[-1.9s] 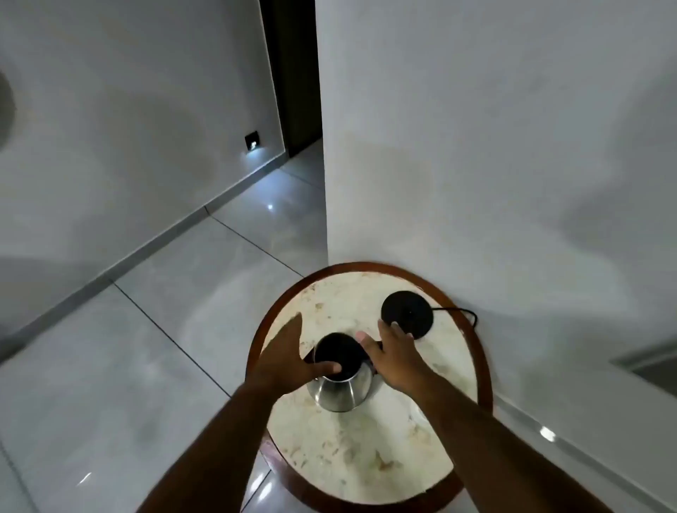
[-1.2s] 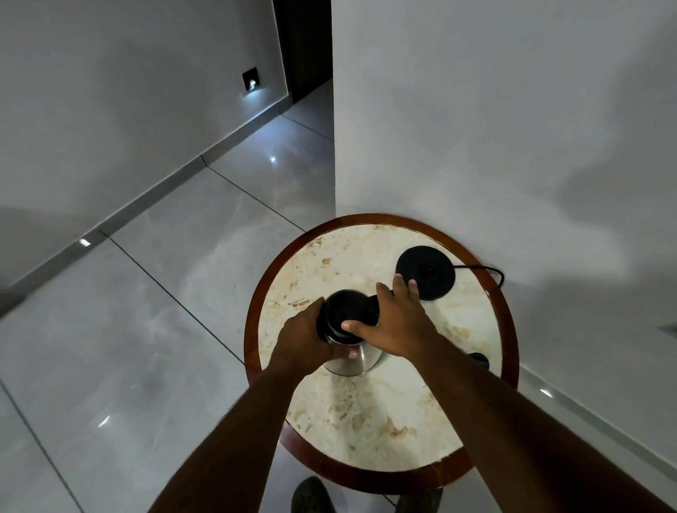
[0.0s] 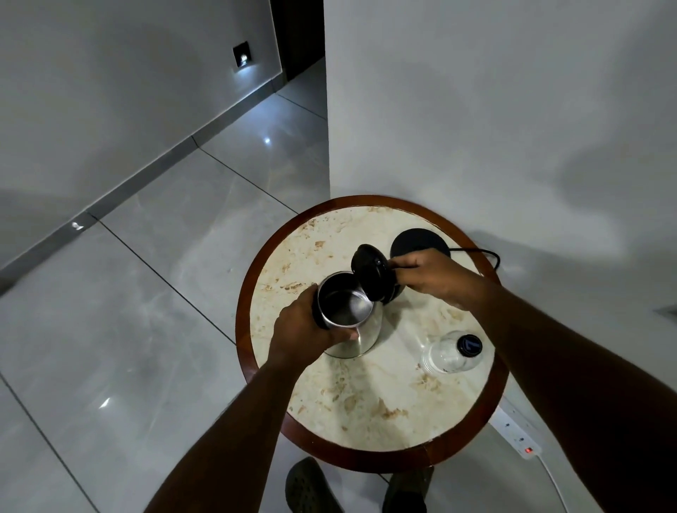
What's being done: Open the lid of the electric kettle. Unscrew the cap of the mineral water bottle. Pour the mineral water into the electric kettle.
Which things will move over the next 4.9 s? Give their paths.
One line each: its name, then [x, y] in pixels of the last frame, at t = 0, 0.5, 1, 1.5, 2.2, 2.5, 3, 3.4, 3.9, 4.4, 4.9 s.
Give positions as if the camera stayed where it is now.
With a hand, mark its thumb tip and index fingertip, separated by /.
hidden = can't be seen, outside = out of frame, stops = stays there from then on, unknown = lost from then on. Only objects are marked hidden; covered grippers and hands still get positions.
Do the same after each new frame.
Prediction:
clear plastic water bottle: [451, 352] [451, 352] [451, 350] [432, 351] [431, 353] [435, 356] [437, 356] [417, 357] [392, 374] [408, 372] [408, 376]
dark blue bottle cap: [470, 346] [470, 346] [454, 352] [434, 354] [463, 350] [473, 348] [451, 373] stops
left hand: [358, 333]/[331, 290] [352, 365]/[311, 361] [446, 388]/[440, 332] [431, 380]/[442, 353] [434, 386]/[447, 350] [431, 389]/[434, 344] [441, 396]/[437, 342] [362, 365]/[333, 333] [352, 334]/[326, 274] stops
right hand: [387, 279]/[380, 274] [446, 327]/[465, 314] [435, 350]/[436, 326] [438, 360]/[428, 351] [443, 363]/[427, 349] [475, 353]/[473, 341] [433, 391]/[447, 347] [395, 378]/[411, 345] [383, 385]/[394, 370] [393, 349]/[393, 364] [390, 368]/[403, 379]

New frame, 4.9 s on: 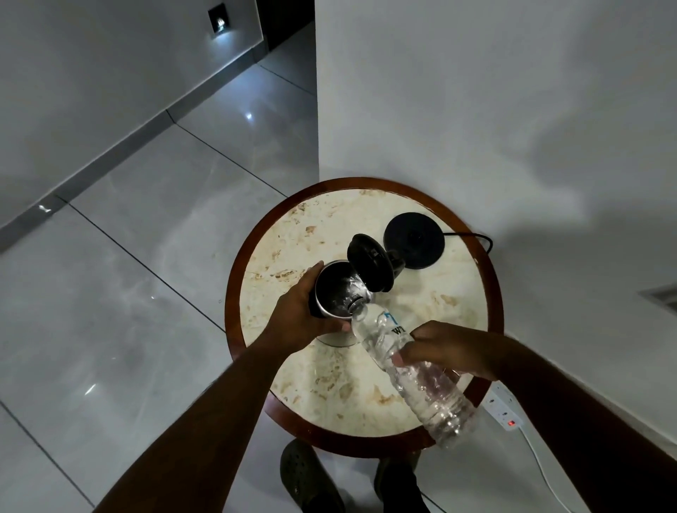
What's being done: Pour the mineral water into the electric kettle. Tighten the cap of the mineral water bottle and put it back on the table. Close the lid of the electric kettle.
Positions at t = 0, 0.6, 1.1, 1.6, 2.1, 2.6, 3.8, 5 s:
clear plastic water bottle: [411, 370] [355, 374] [321, 374] [388, 364] [438, 336] [435, 339] [446, 350] [446, 350]
dark blue bottle cap: [446, 358] [446, 358] [446, 358] [443, 358] [471, 329] [455, 330] [467, 348] [468, 345]
left hand: [349, 326]/[321, 265] [343, 320]/[317, 263] [340, 371]/[278, 344] [408, 394]/[394, 352] [448, 359]/[449, 319] [452, 359]/[455, 323] [459, 370]/[464, 339] [360, 333]/[324, 264]
right hand: [392, 362]/[405, 372] [378, 368]/[377, 349] [325, 403]/[340, 370] [437, 354]/[446, 339] [470, 334]/[463, 310] [459, 363]/[451, 337] [451, 352]/[466, 336] [354, 299]/[361, 252]

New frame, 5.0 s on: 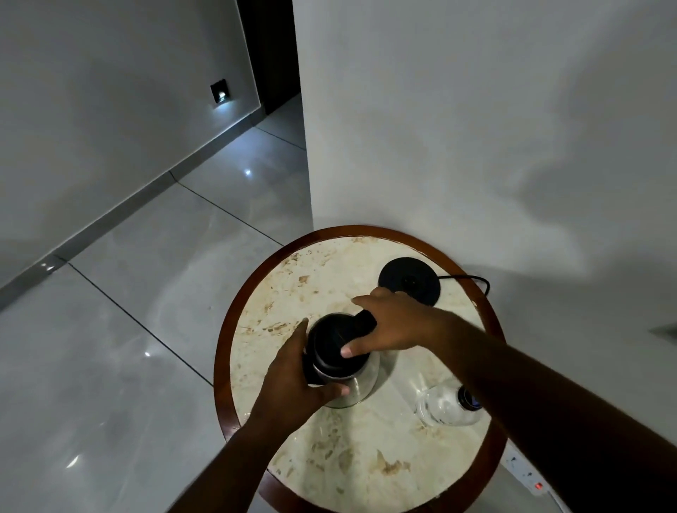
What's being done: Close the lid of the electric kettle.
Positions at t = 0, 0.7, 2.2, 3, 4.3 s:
stainless steel electric kettle with black lid: [343, 358] [413, 270] [431, 263] [424, 261] [429, 267]
left hand: [355, 392]/[314, 317] [426, 288]/[429, 227] [433, 270]/[431, 211] [424, 268]/[420, 209] [429, 267]/[412, 219]
right hand: [345, 354]/[353, 301] [460, 265]/[462, 249] [481, 258]/[487, 246] [474, 254]/[478, 243] [467, 257]/[486, 233]

